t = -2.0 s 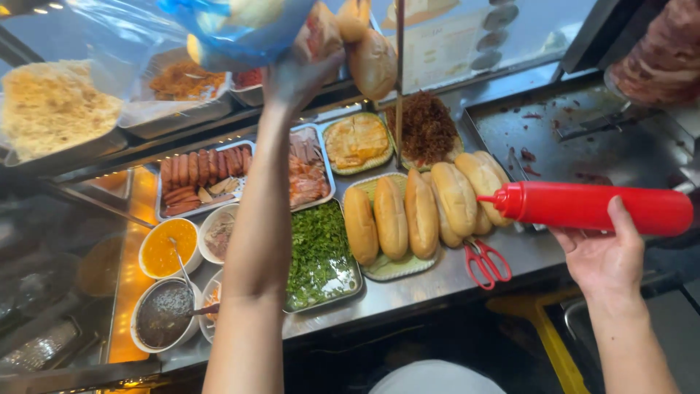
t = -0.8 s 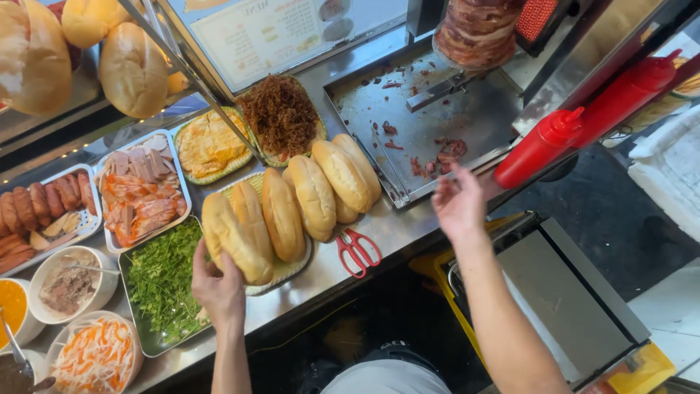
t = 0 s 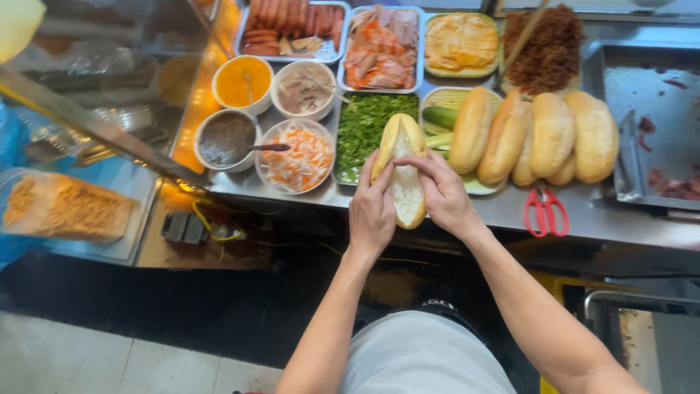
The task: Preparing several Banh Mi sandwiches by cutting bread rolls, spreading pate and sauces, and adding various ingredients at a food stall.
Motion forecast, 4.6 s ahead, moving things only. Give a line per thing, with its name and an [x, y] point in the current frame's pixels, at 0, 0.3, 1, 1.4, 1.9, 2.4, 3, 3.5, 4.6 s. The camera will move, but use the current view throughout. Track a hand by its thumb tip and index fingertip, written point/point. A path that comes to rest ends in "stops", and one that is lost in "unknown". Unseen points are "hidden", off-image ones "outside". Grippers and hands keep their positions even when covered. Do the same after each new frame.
pre-slit bread roll: [401, 171] [312, 166] [198, 133] [200, 120] [193, 120] [205, 117] [202, 82] [193, 81] [195, 87]
metal butter spoon: [249, 88] [249, 88] [249, 88] [249, 88] [263, 45] [274, 75] [241, 66] [243, 49] [235, 58]
left hand: [386, 183]/[398, 155] [310, 189]/[289, 146] [242, 163]/[182, 139] [242, 150]/[178, 123] [234, 148]/[175, 121] [243, 146]/[188, 117] [249, 121]/[181, 77] [239, 131]/[175, 72] [237, 127]/[172, 84]
right hand: [422, 171]/[406, 152] [348, 185]/[338, 128] [232, 144]/[221, 100] [264, 102]/[266, 78] [274, 44]/[273, 41] [291, 64]/[288, 68] [266, 69]/[260, 67] [265, 44]/[258, 42] [353, 88]/[362, 58]

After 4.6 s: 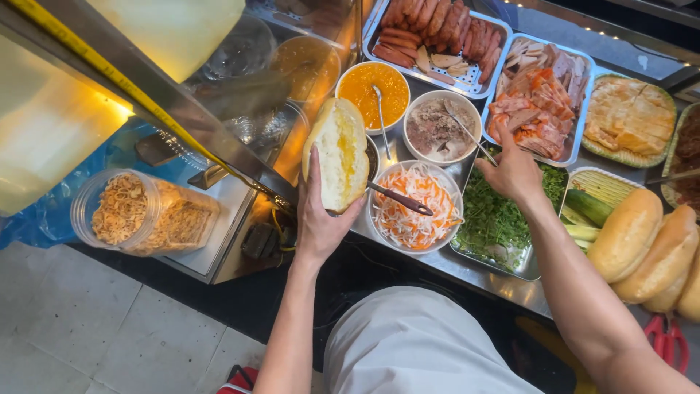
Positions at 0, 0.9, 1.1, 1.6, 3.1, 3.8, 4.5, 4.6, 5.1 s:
pre-slit bread roll: [337, 155] [341, 162] [344, 159] [356, 159] [350, 128] [359, 148] [352, 145] [356, 140] [371, 148]
metal pate spreading utensil: [468, 132] [441, 129] [443, 142] [446, 154] [423, 171] [442, 127] [438, 139] [425, 162] [444, 125]
left hand: [362, 200]/[311, 146] [366, 206]/[316, 150] [367, 205]/[318, 149] [377, 207]/[331, 148] [377, 182]/[314, 111] [376, 208]/[325, 132] [370, 204]/[323, 134] [374, 202]/[325, 130] [385, 211]/[341, 142]
right hand: [479, 158]/[500, 125] [428, 129]/[428, 131] [442, 142]/[439, 140] [438, 165]/[437, 157] [476, 191]/[460, 184] [490, 123]/[472, 120] [493, 136]/[475, 132] [473, 153]/[458, 150] [491, 119]/[474, 118]

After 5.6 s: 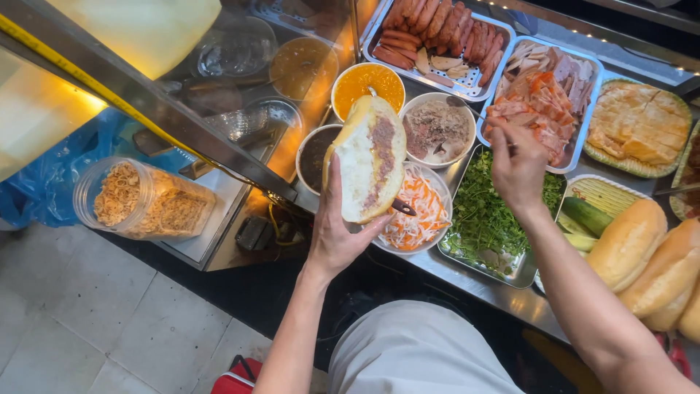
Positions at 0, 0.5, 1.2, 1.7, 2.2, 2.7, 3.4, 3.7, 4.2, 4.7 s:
pre-slit bread roll: [366, 159] [466, 184] outside outside [684, 304] [661, 287] outside outside outside outside
metal pate spreading utensil: [476, 113] [477, 128] [478, 149] stops
left hand: [391, 224]/[332, 154] [469, 249]/[429, 168] outside outside [696, 367]/[651, 271] [665, 348]/[625, 260] outside outside outside outside
right hand: [495, 130]/[489, 120] [554, 197]/[564, 179] outside outside outside outside outside outside outside outside

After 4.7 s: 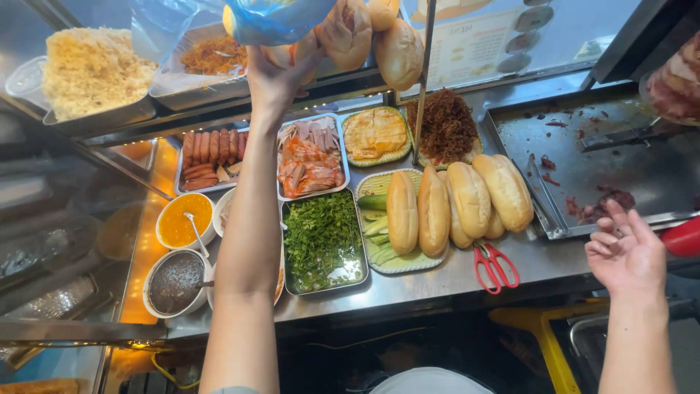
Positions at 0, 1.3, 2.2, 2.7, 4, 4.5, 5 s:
pre-slit bread roll: [289, 53] [295, 65] hidden hidden hidden hidden hidden
long bread roll: hidden [258, 175] [367, 217] [429, 253] [369, 198] [376, 214] [391, 225]
red-handled scissors: [492, 264] [486, 267] [511, 317] [483, 224] [426, 271] [425, 268] [436, 255]
left hand: [319, 53]/[281, 33] [249, 223]/[268, 192] [354, 213]/[375, 209] [433, 272]/[428, 237] [345, 196]/[362, 187] [356, 211]/[370, 204] [379, 225]/[391, 224]
right hand: [636, 211]/[612, 205] [492, 276]/[500, 264] [509, 336]/[505, 325] [465, 239]/[464, 221] [417, 279]/[401, 273] [413, 271]/[401, 279] [438, 248]/[411, 262]

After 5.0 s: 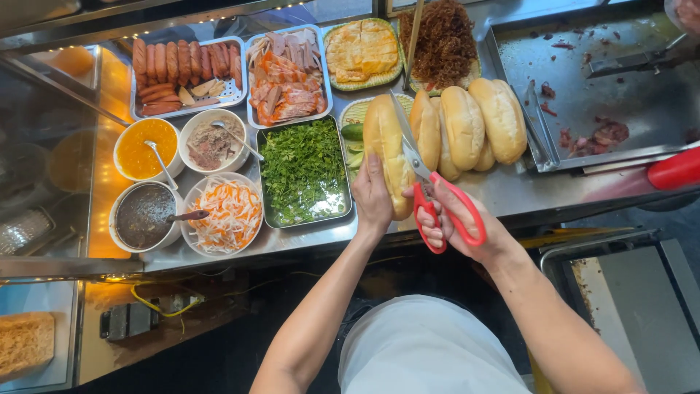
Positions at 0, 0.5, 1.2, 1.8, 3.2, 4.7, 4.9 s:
long bread roll: [387, 155] [356, 163] [426, 168] [335, 215] [98, 234] [104, 213] [97, 198]
red-handled scissors: [432, 188] [503, 239] [481, 188] stops
metal butter spoon: [162, 164] [162, 164] [162, 164] [162, 164] [162, 164] [123, 153] [84, 172]
left hand: [374, 155]/[386, 154] [325, 157]/[354, 151] [428, 195]/[399, 159] [325, 233]/[328, 202] [148, 251]/[64, 251] [152, 233]/[64, 220] [149, 224]/[48, 203]
right hand: [441, 180]/[409, 195] [497, 255]/[510, 233] [442, 192]/[457, 141] [356, 216]/[338, 192] [163, 165]/[165, 155] [179, 125]/[177, 130] [160, 159]/[151, 154]

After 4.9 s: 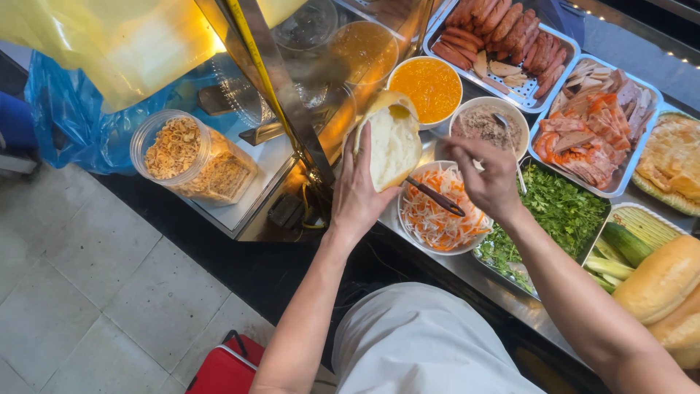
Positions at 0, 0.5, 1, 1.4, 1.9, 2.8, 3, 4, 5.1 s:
long bread roll: [389, 141] [387, 140] [383, 125] [389, 134] [409, 147] [405, 151] [409, 151] [445, 123] [426, 106]
metal butter spoon: [431, 130] [440, 113] [453, 140] [457, 89] [457, 89] [457, 89] [457, 89] hidden hidden
metal pate spreading utensil: [512, 149] [512, 149] [512, 149] [512, 149] [514, 131] [512, 156] [507, 159] [495, 157] [488, 208]
left hand: [398, 191]/[359, 119] [394, 200]/[366, 124] [382, 185]/[364, 115] [396, 194]/[368, 121] [413, 199]/[384, 131] [411, 200]/[380, 131] [416, 200]/[384, 131] [436, 188]/[419, 94] [424, 175]/[401, 86]
right hand: [462, 148]/[453, 134] [466, 132]/[456, 122] [489, 162]/[476, 155] [477, 154]/[491, 132] [518, 140]/[521, 130] [521, 155]/[511, 154] [519, 158]/[508, 156] [544, 167]/[528, 159] [495, 230]/[488, 219]

